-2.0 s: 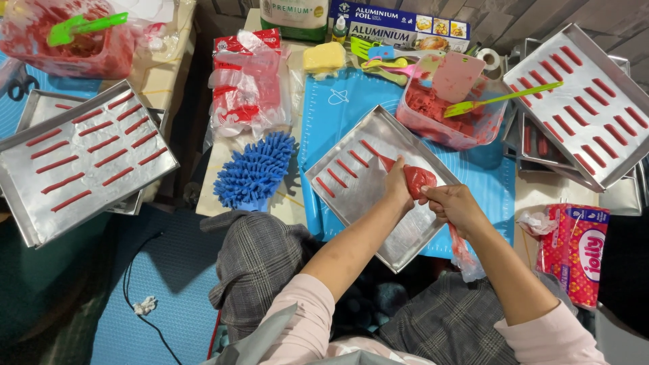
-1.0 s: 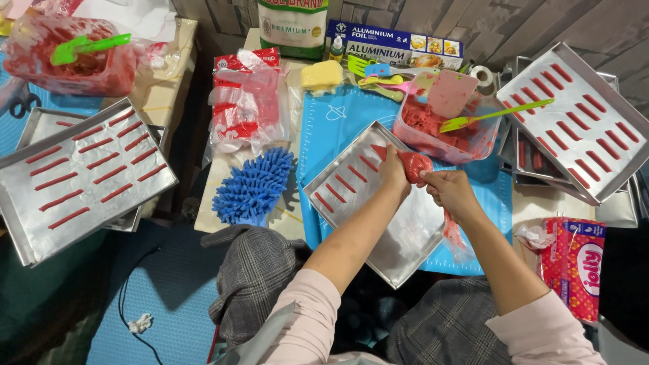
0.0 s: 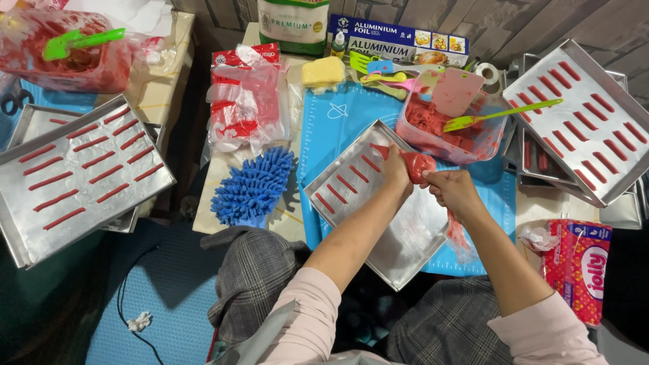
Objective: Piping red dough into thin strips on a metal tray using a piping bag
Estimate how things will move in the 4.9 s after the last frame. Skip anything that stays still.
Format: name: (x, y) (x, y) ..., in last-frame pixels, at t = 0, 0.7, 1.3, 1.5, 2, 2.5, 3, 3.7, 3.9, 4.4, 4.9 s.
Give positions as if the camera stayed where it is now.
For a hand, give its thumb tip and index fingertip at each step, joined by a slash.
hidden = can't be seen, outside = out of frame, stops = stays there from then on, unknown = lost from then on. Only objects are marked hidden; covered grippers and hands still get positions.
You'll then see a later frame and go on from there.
piping bag of red dough: (417, 166) (421, 170) (427, 176) (428, 178) (432, 181) (431, 182) (429, 186) (484, 149) (559, 118) (608, 116) (547, 166)
left hand: (395, 140)/(405, 151) (397, 144)/(409, 155) (400, 147)/(414, 158) (402, 148)/(417, 160) (406, 150)/(421, 161) (406, 154)/(418, 164) (407, 156)/(418, 167) (463, 223)/(455, 204) outside/(511, 344) outside (359, 240)/(347, 253)
right hand: (426, 172)/(423, 184) (429, 177)/(426, 190) (434, 184)/(431, 197) (436, 186)/(433, 200) (439, 189)/(436, 203) (437, 191)/(433, 204) (434, 194)/(432, 209) (495, 158)/(485, 150) (577, 122)/(565, 99) (623, 123)/(598, 108) (568, 174)/(533, 156)

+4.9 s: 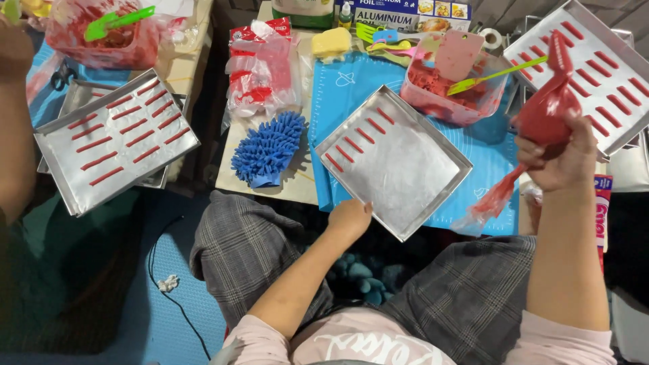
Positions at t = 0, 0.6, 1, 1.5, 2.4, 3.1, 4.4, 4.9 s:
piping bag of red dough: (549, 112) (488, 138) (408, 174) (378, 159) (357, 149) (374, 174) (341, 137) (345, 136)
metal tray with a few dough strips: (393, 162) (379, 149) stops
left hand: (368, 204)/(357, 218) (334, 170)/(330, 173) (403, 172)/(394, 165) (388, 161)/(398, 147) (389, 155)/(375, 175) (425, 169)/(422, 198) (368, 135)/(356, 156) (381, 146)/(356, 166)
right hand: (567, 115)/(536, 105) (501, 139)/(481, 134) (398, 194)/(405, 161) (401, 182)/(391, 189) (385, 198)/(388, 218) (402, 193)/(397, 214) (381, 215)/(387, 231) (380, 222)/(393, 233)

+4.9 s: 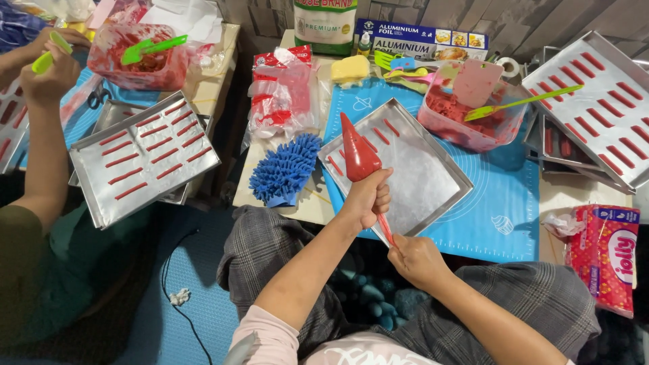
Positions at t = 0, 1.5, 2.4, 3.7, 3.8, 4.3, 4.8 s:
piping bag of red dough: (360, 157) (384, 189) (384, 182) (383, 176) (383, 179) (384, 198) (385, 210)
crumpled stained white tissue: (562, 223) (562, 223) (561, 222) (400, 242) (472, 204) (534, 216) (540, 222)
left hand: (395, 169)/(369, 186) (362, 164)/(392, 174) (346, 162)/(385, 162) (364, 155)/(380, 160) (363, 162)/(381, 162) (384, 179)/(391, 179) (390, 195)/(389, 197)
right hand: (391, 243)/(404, 256) (404, 199)/(401, 218) (550, 230)/(555, 215) (402, 253)/(391, 245) (470, 212)/(462, 200) (531, 201)/(539, 187) (395, 222)/(402, 239)

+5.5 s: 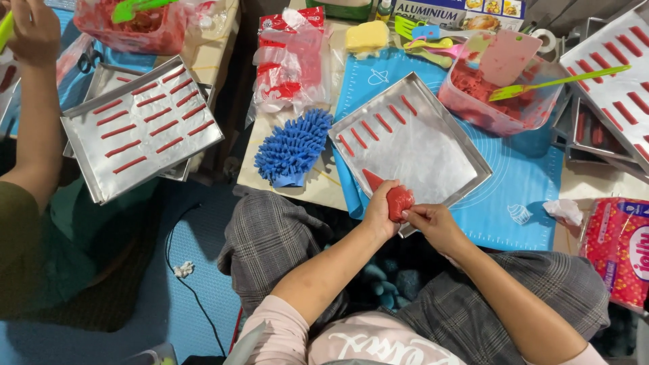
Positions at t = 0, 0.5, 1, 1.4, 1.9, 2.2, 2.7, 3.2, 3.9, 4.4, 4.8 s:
piping bag of red dough: (396, 201) (394, 200) (395, 200) (395, 200) (394, 199) (395, 199) (396, 201) (397, 201) (400, 205) (403, 209) (405, 212)
right hand: (401, 213)/(399, 222) (399, 209)/(398, 220) (399, 209)/(398, 221) (401, 208)/(400, 221) (401, 207)/(400, 221) (401, 207)/(402, 222) (403, 205)/(404, 220) (406, 205)/(407, 222) (409, 207)/(415, 226) (411, 211)/(416, 229) (415, 213)/(416, 230)

